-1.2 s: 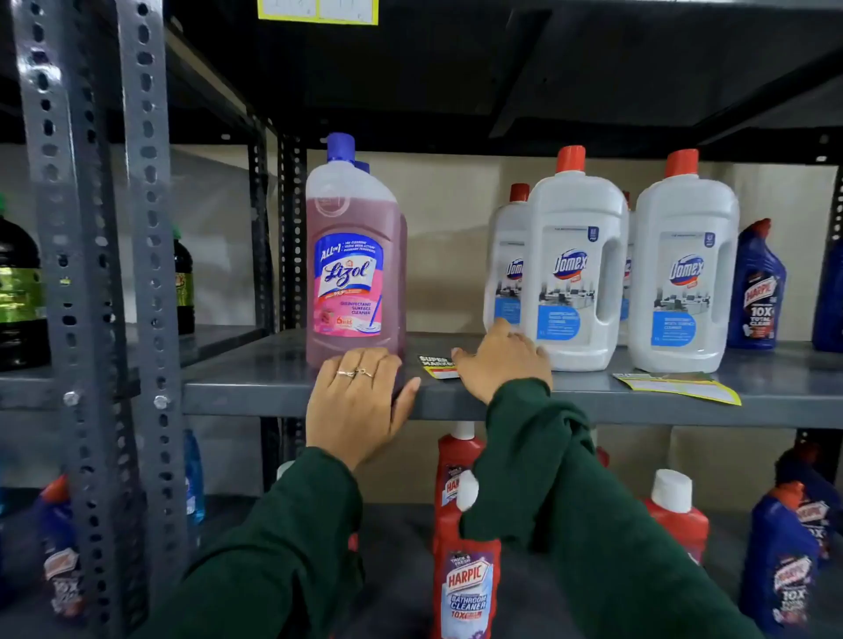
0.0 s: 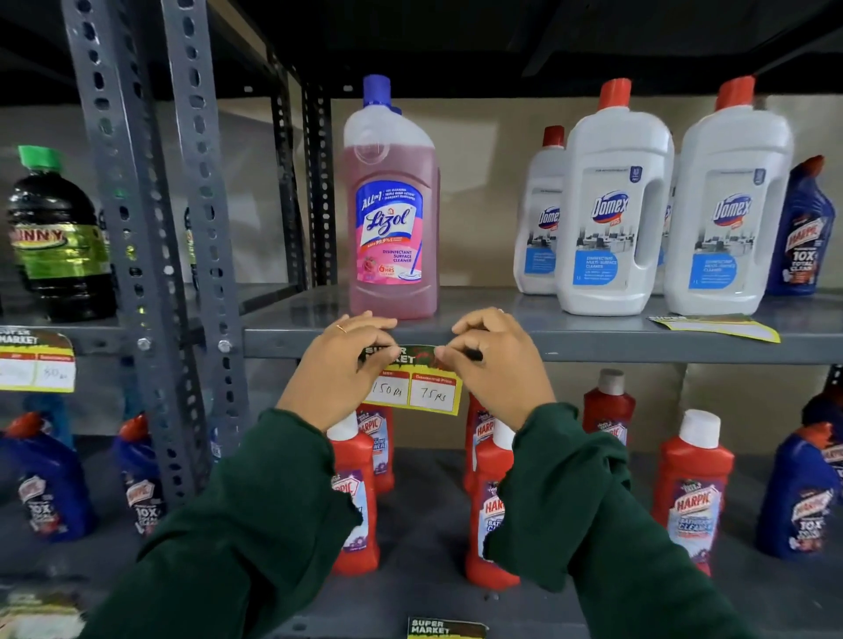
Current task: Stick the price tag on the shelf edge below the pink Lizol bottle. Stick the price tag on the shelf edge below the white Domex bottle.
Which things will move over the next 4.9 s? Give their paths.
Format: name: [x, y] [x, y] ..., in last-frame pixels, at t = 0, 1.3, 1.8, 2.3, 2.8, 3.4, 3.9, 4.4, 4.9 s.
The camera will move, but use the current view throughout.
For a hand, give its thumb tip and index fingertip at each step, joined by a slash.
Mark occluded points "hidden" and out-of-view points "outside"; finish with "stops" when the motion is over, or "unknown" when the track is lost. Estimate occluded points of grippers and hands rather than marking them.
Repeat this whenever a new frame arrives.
yellow supermarket price tag (150/75): [414, 379] [417, 365] stops
yellow supermarket price tag (200/160): [717, 327] [717, 327] [717, 327] [717, 327] [694, 324] [756, 355] [757, 380] [751, 363] [738, 365]
left hand: [395, 348]/[395, 353] [400, 332]/[397, 321] [374, 327]/[389, 316] [379, 297]/[399, 261] [640, 327]/[609, 345] [709, 333]/[702, 332] [705, 340]/[697, 357] [701, 328]/[684, 324] [708, 326]/[683, 329]
right hand: [441, 350]/[447, 359] [421, 335]/[453, 321] [452, 326]/[453, 322] [591, 292]/[580, 264] [709, 310]/[740, 288] [761, 336]/[751, 332] [748, 344]/[750, 352] [746, 333]/[764, 317] [742, 331]/[750, 322]

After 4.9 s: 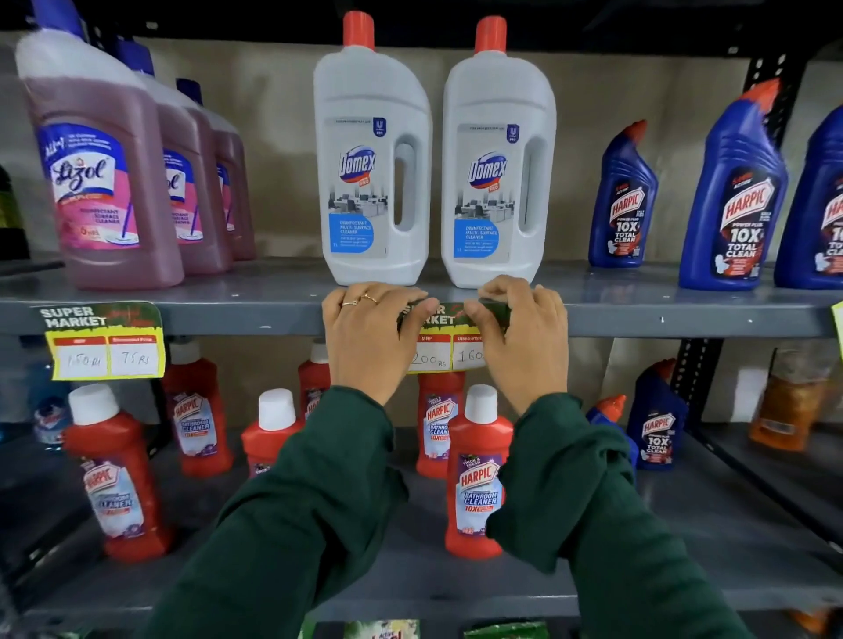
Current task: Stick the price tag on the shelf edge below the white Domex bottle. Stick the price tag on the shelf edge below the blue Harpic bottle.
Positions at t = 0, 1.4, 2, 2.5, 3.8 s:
yellow supermarket price tag (200/160): [449, 337] [488, 342] stops
yellow supermarket price tag (120/100): [839, 323] outside [833, 356] [815, 355] [808, 341]
left hand: [429, 296]/[422, 300] [756, 314]/[718, 304] [797, 322]/[784, 332] [791, 319]/[774, 332] [777, 305]/[740, 304]
right hand: [473, 302]/[488, 292] outside outside [836, 324]/[836, 334] outside/[838, 299]

